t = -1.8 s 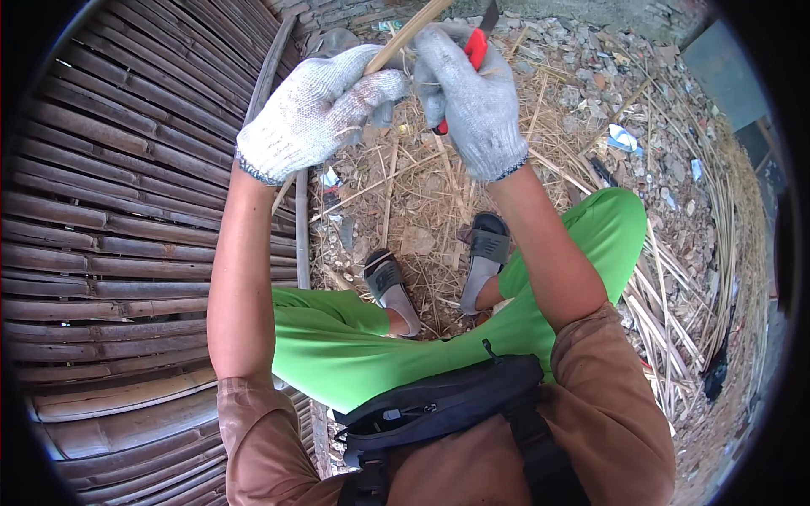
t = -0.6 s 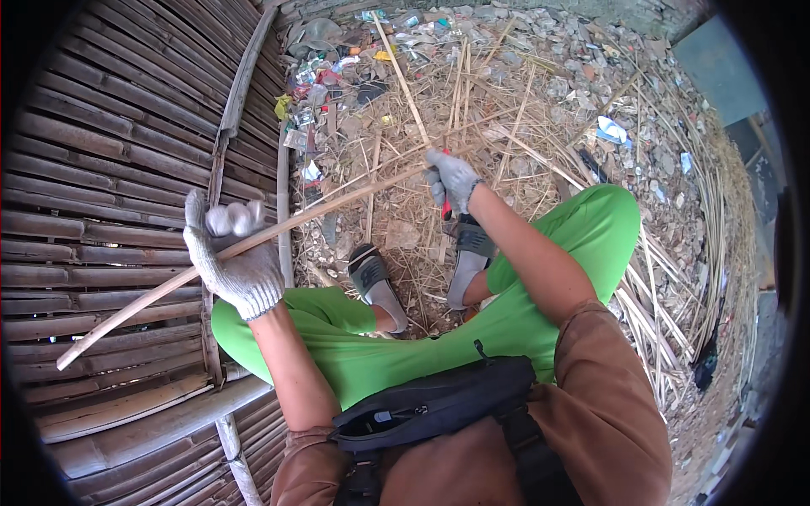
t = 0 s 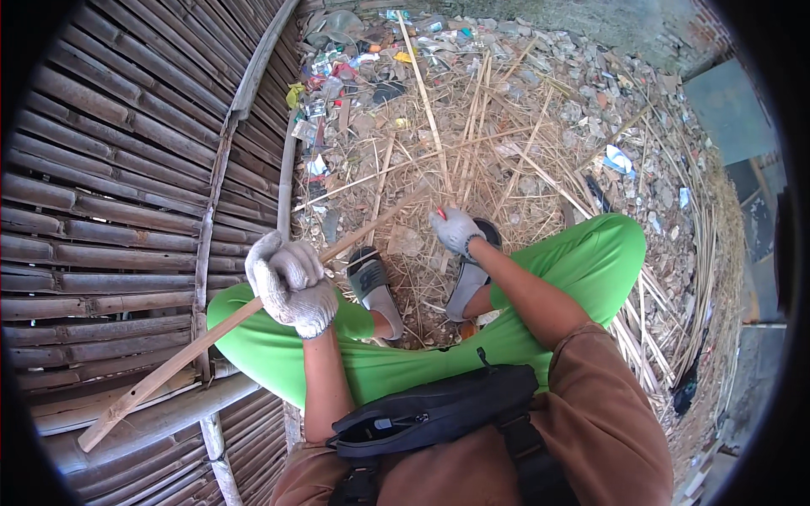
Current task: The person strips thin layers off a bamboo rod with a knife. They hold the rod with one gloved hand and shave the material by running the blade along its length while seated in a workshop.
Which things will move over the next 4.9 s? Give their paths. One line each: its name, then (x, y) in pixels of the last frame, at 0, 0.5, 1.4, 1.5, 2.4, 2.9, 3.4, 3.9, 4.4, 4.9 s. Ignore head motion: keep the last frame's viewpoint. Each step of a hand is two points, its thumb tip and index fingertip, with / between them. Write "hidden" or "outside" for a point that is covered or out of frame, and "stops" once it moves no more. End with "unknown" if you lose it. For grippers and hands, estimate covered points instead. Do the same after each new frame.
long bamboo strip: (324, 256) (323, 278) (343, 247) (346, 242) (333, 235) (342, 233) (344, 225) (340, 235) (344, 238) (334, 232)
red-handled knife: (442, 215) (424, 218) (427, 218) (429, 217) (431, 221) (424, 219) (431, 212) (426, 218) (427, 213) (434, 209)
left hand: (267, 261)/(286, 230) (321, 238)/(328, 219) (289, 247)/(302, 233) (292, 241)/(305, 226) (324, 210)/(331, 201) (347, 189)/(363, 190) (350, 186)/(367, 186) (340, 194)/(359, 194) (344, 198)/(361, 198) (333, 194)/(348, 197)
right hand: (438, 214)/(445, 221) (414, 218)/(425, 224) (424, 220)/(433, 226) (425, 218)/(434, 225) (424, 222)/(433, 230) (420, 222)/(428, 228) (425, 219)/(434, 226) (421, 219)/(430, 227) (427, 219)/(434, 223) (432, 216)/(439, 220)

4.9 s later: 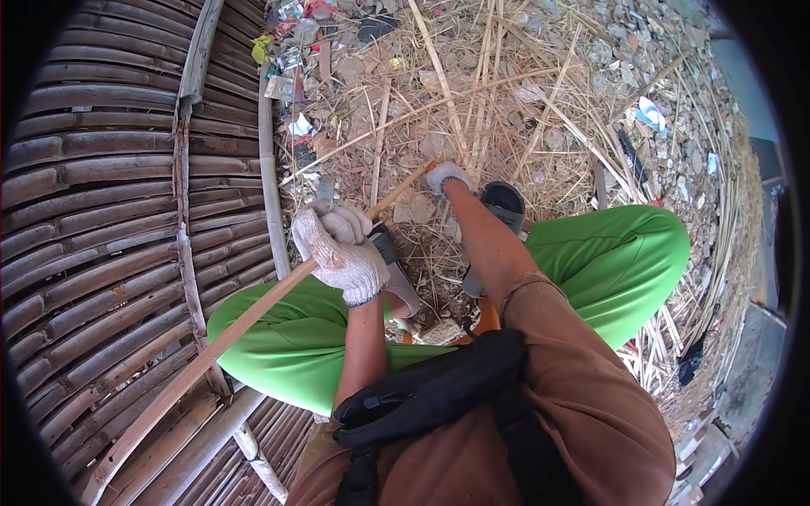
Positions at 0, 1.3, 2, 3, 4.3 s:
long bamboo strip: (314, 262) (320, 265) (330, 275) (307, 278) (364, 286)
left hand: (303, 215)/(323, 210) (322, 221)/(342, 204) (344, 233)/(359, 217) (316, 233)/(328, 223) (408, 253)/(400, 234)

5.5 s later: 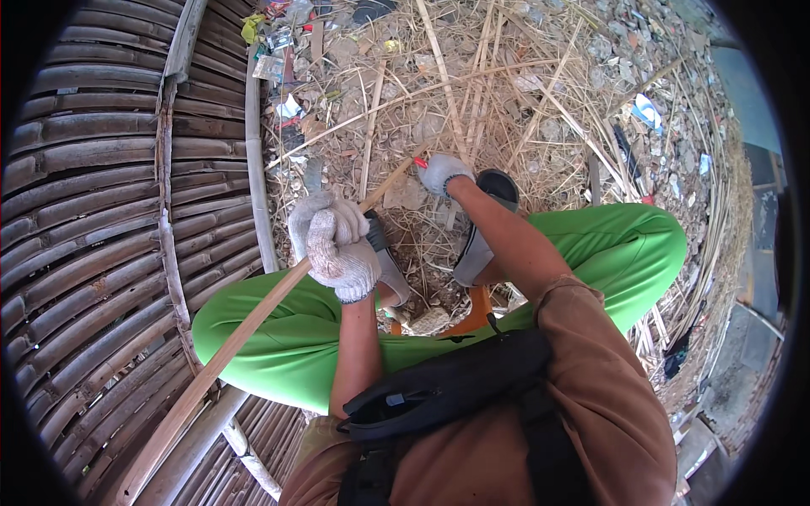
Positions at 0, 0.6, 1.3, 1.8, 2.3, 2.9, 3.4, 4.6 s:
long bamboo strip: (308, 263) (307, 262) (292, 256) (288, 262) (280, 266) stops
left hand: (325, 218)/(329, 196) (322, 215)/(325, 196) (284, 210)/(293, 198) (279, 215)/(294, 221) (278, 215)/(294, 234) (274, 219)/(291, 231) (278, 218)/(287, 208) (277, 219)/(287, 211)

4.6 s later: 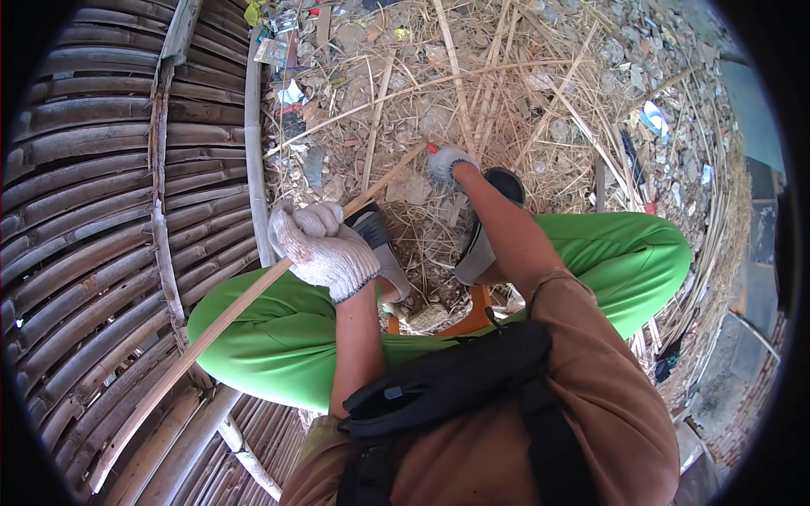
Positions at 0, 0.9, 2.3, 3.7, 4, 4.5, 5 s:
long bamboo strip: (289, 262) (308, 232) (322, 259) (334, 258) (356, 250) (359, 252) (377, 270)
red-handled knife: (433, 148) (452, 140) (452, 131) (452, 130) (461, 126) (450, 138) (456, 125)
left hand: (285, 208)/(296, 200) (234, 238)/(248, 240) (322, 206)/(331, 190) (341, 207)/(348, 188) (376, 208)/(381, 184) (393, 206)/(395, 186) (425, 226)/(419, 202)
right hand: (433, 161)/(440, 162) (447, 149)/(454, 153) (448, 136)/(457, 140) (447, 133)/(455, 139) (452, 130)/(459, 135) (447, 145)/(458, 150) (454, 130)/(463, 136)

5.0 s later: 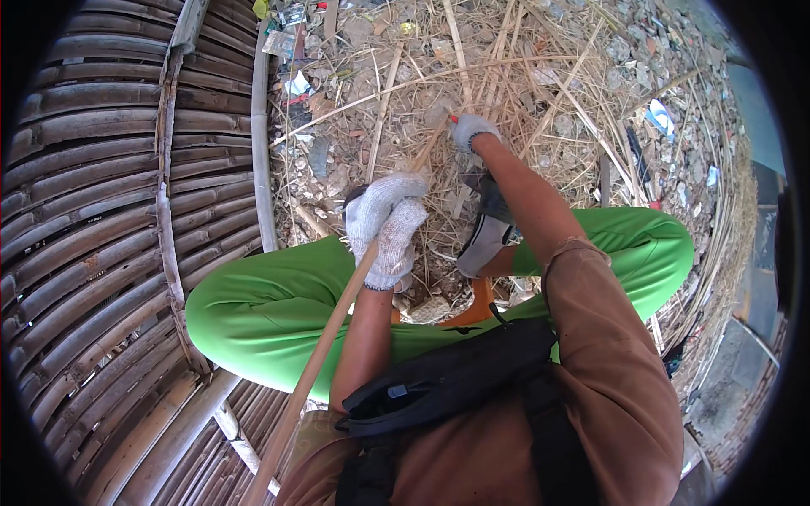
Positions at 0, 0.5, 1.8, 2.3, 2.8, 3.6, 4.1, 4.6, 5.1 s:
long bamboo strip: (371, 254) (379, 247) (334, 245) (316, 241) (325, 243) (329, 238) (323, 278) (366, 249) (407, 277)
red-handled knife: (454, 119) (447, 136) (454, 124) (454, 128) (455, 126) (475, 97) (495, 72) (518, 37) (562, 36)
left hand: (418, 210)/(412, 187) (427, 206)/(424, 186) (356, 198)/(363, 175) (333, 195)/(338, 173) (347, 197)/(352, 176) (319, 243)/(328, 211) (269, 393)/(258, 350) (376, 302)/(339, 243) (427, 238)/(439, 226)
right hand: (452, 124)/(461, 129) (448, 144)/(460, 147) (452, 131)/(459, 136) (448, 133)/(457, 140) (453, 131)/(462, 136) (468, 102)/(463, 114) (495, 34)/(480, 56) (482, 29)/(470, 61) (550, 37)/(554, 31)

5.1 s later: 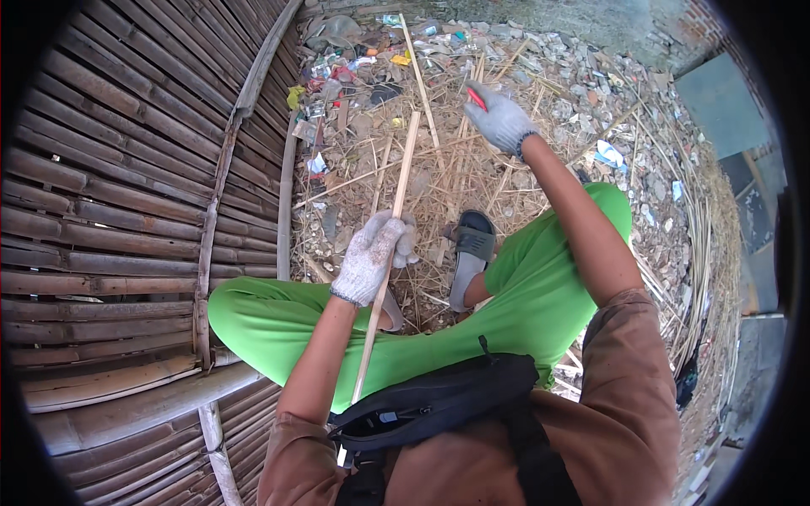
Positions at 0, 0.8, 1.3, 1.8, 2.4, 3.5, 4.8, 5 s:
long bamboo strip: (387, 259) (385, 258) (402, 253) (391, 256) (395, 256) (394, 259) stops
red-handled knife: (476, 97) (416, 186) (440, 162) (416, 190) (453, 146) (425, 179) (433, 164) (436, 156)
left hand: (398, 224)/(408, 223) (393, 223)/(403, 233) (411, 233)/(418, 242) (398, 228)/(404, 240) (403, 230)/(409, 237) (404, 238)/(409, 244) (404, 240)/(397, 246) (406, 241)/(400, 247)
right hand: (466, 99)/(474, 97) (416, 189)/(427, 186) (443, 162)/(452, 166) (420, 189)/(429, 187) (450, 147)/(458, 153) (427, 181)/(437, 179) (433, 174)/(442, 171) (441, 157)/(450, 158)

